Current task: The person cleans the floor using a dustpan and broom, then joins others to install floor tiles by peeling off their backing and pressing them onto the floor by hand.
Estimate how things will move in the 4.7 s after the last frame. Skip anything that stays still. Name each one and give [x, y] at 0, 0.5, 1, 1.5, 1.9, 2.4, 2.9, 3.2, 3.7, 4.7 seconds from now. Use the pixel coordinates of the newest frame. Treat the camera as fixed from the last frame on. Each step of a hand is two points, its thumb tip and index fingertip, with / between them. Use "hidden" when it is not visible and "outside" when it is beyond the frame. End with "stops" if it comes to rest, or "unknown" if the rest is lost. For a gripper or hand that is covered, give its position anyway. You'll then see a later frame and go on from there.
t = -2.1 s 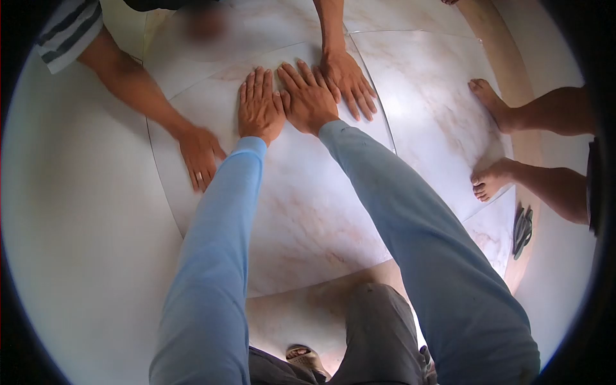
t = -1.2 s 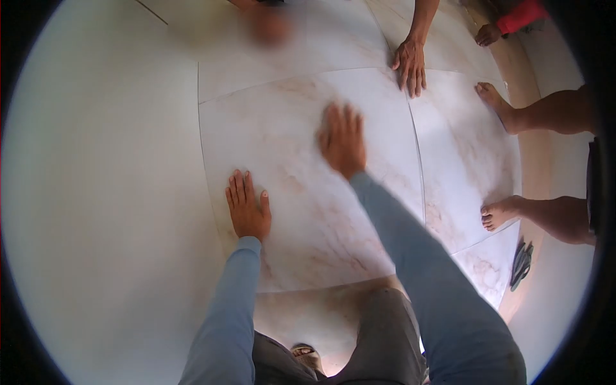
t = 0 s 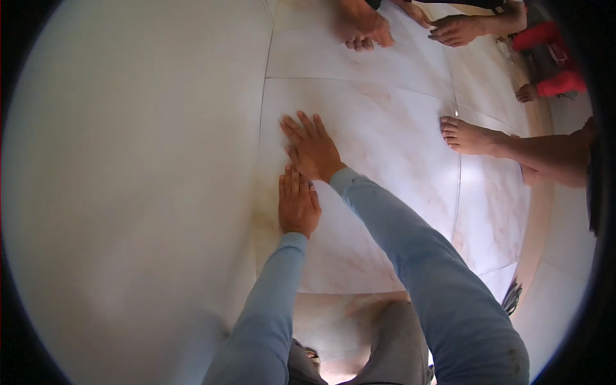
white marble-patterned floor tile: [358, 178] [358, 177] [359, 179] [358, 184] [357, 188] [358, 189] [355, 188] [355, 188] [361, 198] [368, 198]
left hand: [310, 187]/[300, 167] [310, 186]/[299, 165] [310, 185]/[299, 163] [317, 186]/[302, 164] [323, 190]/[305, 166] [321, 159]/[299, 131] [313, 218]/[289, 199] [314, 263]/[281, 253] [330, 286]/[302, 272] [354, 294]/[330, 270]
right hand: [290, 146]/[286, 123] [268, 106]/[270, 85] [271, 108]/[269, 88] [350, 193]/[359, 168] [365, 253]/[377, 228] [367, 255]/[379, 229] [370, 256]/[381, 232] [372, 258]/[383, 236] [375, 261]/[387, 240] [398, 286]/[419, 266]

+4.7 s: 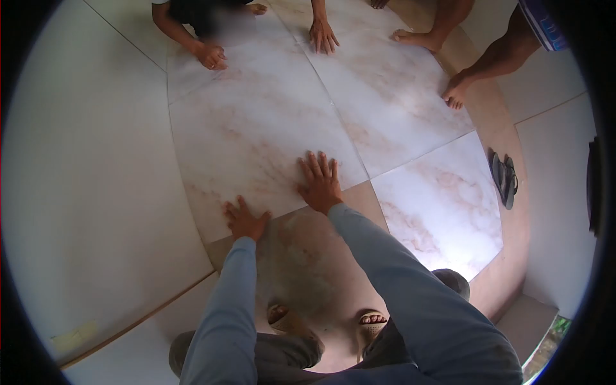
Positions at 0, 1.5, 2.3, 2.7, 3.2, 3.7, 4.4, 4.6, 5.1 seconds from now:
left hand: [269, 214]/[237, 198] [270, 213]/[236, 197] [265, 258]/[258, 255] [318, 326]/[314, 324] [318, 374]/[311, 376] [321, 376]/[311, 374] outside outside outside
right hand: [298, 186]/[305, 159] [411, 223]/[418, 203] [422, 232]/[434, 213] unknown

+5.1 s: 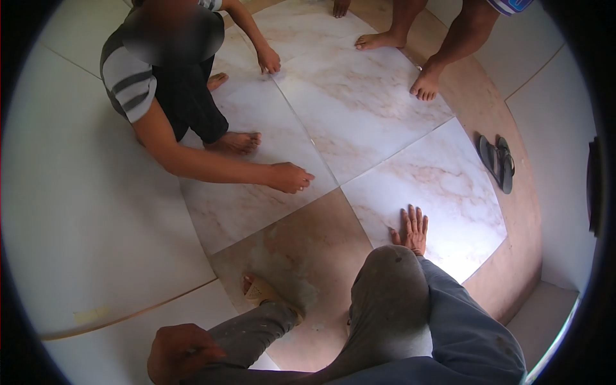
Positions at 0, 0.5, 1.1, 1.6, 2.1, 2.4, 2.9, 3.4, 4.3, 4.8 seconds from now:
left hand: [224, 351]/[216, 352] [121, 287]/[144, 279] [136, 286]/[140, 285] [126, 283]/[143, 298] [159, 302]/[147, 299] [153, 307]/[145, 307] [159, 313]/[154, 313] [160, 319]/[162, 317] [162, 312]/[162, 314] [167, 314]/[163, 314]

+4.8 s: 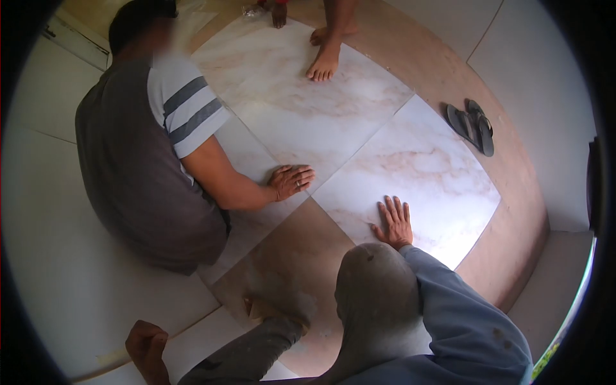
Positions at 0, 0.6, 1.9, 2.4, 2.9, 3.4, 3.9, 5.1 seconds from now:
left hand: [161, 336]/[159, 336] [140, 317]/[150, 326] [158, 324]/[153, 315] [167, 331]/[164, 332] [163, 330]/[159, 326] [163, 330]/[156, 321] [165, 334]/[156, 332] [167, 330]/[163, 328]

